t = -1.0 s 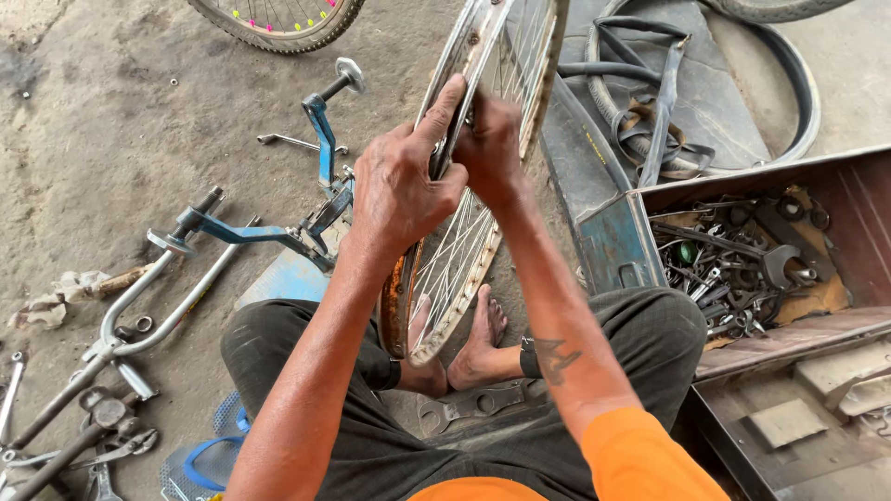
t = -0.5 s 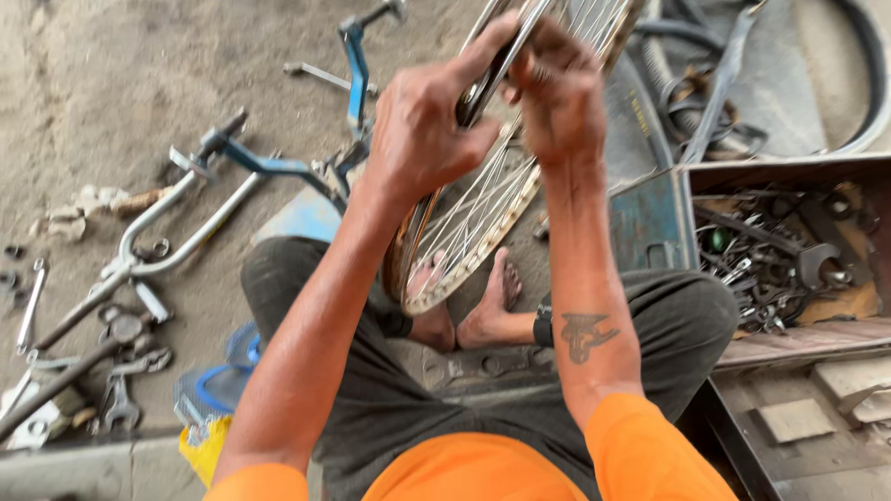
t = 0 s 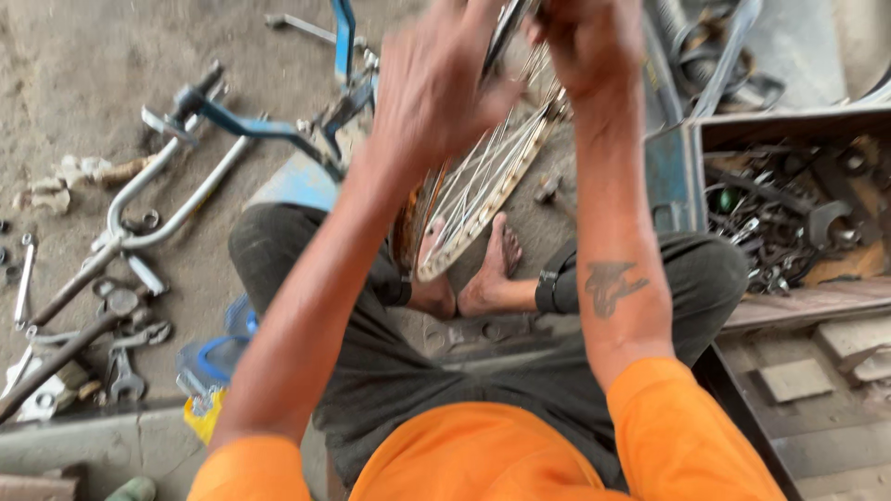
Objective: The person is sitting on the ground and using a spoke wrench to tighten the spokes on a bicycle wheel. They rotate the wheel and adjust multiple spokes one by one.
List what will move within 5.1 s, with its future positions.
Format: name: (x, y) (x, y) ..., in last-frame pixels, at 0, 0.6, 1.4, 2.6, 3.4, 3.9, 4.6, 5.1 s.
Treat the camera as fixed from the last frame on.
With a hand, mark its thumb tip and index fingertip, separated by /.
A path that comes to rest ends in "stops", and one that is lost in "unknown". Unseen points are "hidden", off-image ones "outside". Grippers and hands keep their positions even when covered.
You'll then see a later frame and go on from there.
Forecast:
bare spoked bicycle wheel with rusty rim: (498, 100) (522, 96) (523, 64) (500, 57) (542, 62) (513, 58) (530, 53) (560, 60)
ring-shaped metal spoke wrench: hidden hidden hidden hidden hidden hidden (599, 94) (635, 97)
left hand: (502, 83)/outside (513, 105)/outside (493, 98)/outside (442, 95)/outside (492, 163)/(492, 36) (487, 117)/outside (495, 55)/outside (521, 83)/outside
right hand: outside (527, 54)/(532, 48) (530, 23)/outside (471, 20)/outside (572, 24)/(576, 13) (522, 18)/outside (644, 95)/(604, 83) (679, 102)/(639, 93)

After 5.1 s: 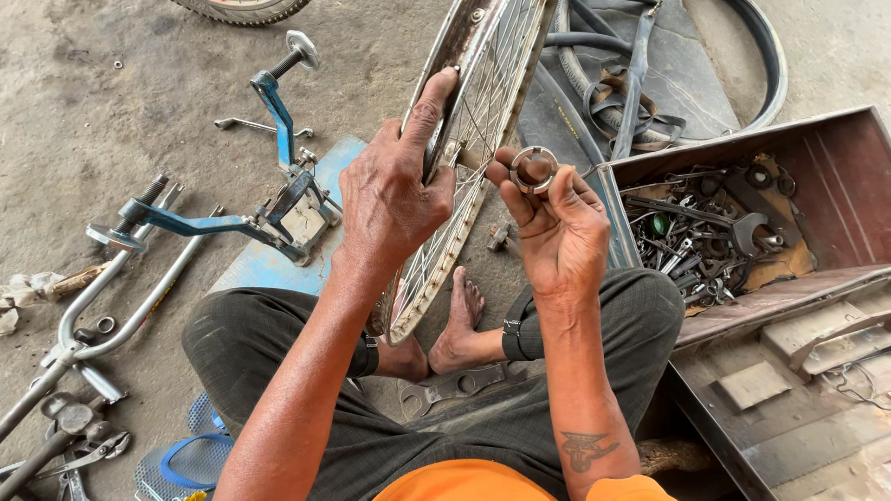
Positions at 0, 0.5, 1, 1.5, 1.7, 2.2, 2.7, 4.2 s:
bare spoked bicycle wheel with rusty rim: (464, 146) (456, 144) (437, 146) (437, 135) (434, 133) (428, 136) (439, 139) (448, 150)
ring-shaped metal spoke wrench: (533, 168) (522, 169) (512, 173) (449, 107) (464, 101) hidden hidden hidden
left hand: (436, 165)/(439, 73) (426, 152)/(417, 63) (406, 155)/(388, 62) (425, 174)/(415, 64) (425, 177)/(415, 66) (426, 179)/(413, 70) (431, 193)/(417, 77) (449, 174)/(440, 59)
right hand: (569, 170)/(537, 165) (532, 182)/(527, 136) (536, 183)/(515, 136) (436, 123)/(445, 116) (450, 106)/(454, 107) (451, 97)/(451, 81) (470, 110)/(468, 96) (465, 127)/(463, 119)

